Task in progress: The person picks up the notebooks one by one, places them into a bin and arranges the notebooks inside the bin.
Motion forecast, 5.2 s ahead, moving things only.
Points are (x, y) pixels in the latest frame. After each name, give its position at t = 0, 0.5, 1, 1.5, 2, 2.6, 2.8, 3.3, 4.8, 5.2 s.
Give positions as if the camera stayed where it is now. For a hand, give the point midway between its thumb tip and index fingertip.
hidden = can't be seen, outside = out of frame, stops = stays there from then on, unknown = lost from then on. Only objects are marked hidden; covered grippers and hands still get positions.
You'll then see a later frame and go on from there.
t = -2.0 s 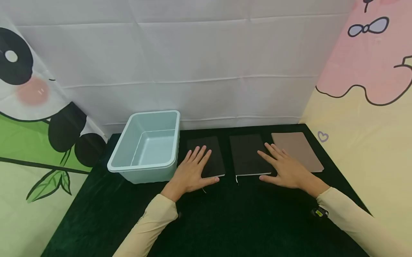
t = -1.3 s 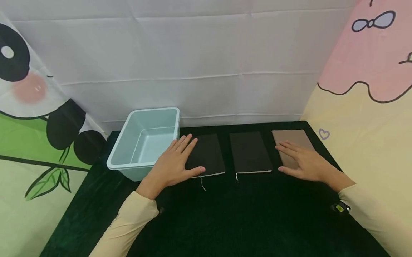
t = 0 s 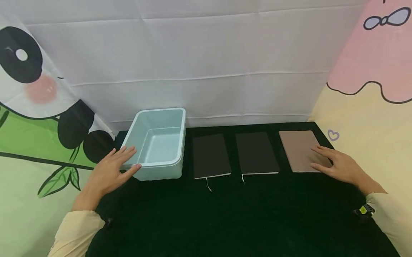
tan notebook: (304, 151) (304, 151) (304, 151) (304, 151) (304, 151) (304, 150) (304, 150) (303, 150) (313, 151) (309, 143)
left hand: (134, 158) (130, 164) (127, 163) (128, 164) (128, 164) stops
right hand: (305, 158) (308, 159) (309, 161) (310, 162) (310, 162) (312, 160) (311, 159) (311, 159) (324, 157) (322, 150)

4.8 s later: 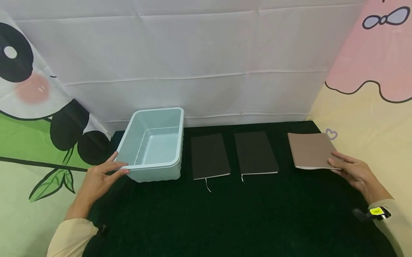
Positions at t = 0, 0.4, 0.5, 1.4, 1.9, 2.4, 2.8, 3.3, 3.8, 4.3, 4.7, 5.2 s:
tan notebook: (313, 151) (310, 143) (307, 140) (262, 123) (237, 117) (216, 115) (196, 114) (177, 118) (167, 123) (159, 128) (158, 133) (156, 139)
right hand: (323, 156) (322, 149) (319, 146) (274, 124) (249, 117) (228, 115) (209, 113) (188, 116) (175, 120) (166, 126) (162, 129) (156, 132)

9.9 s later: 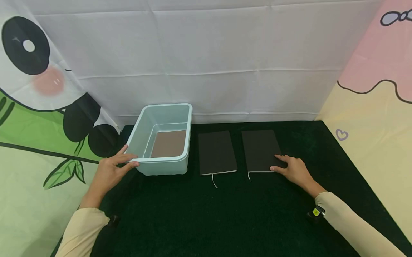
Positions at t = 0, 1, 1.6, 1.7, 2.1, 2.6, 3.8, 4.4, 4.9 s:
black notebook with ribbon: (262, 150) (262, 150) (262, 150) (262, 150) (262, 150) (262, 151) (261, 149) (262, 145) (259, 140)
right hand: (267, 161) (266, 162) (265, 160) (266, 160) (266, 160) (265, 160) (267, 157) (269, 152) (269, 147)

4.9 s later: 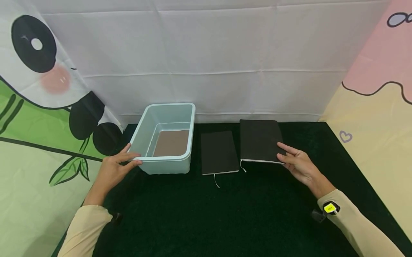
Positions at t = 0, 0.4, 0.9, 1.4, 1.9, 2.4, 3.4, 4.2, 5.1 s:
black notebook with ribbon: (261, 141) (253, 136) (242, 131) (231, 123) (211, 120) (194, 120) (175, 123) (171, 130) (170, 132)
right hand: (271, 148) (264, 143) (254, 136) (242, 127) (223, 124) (206, 123) (183, 122) (173, 126) (166, 132)

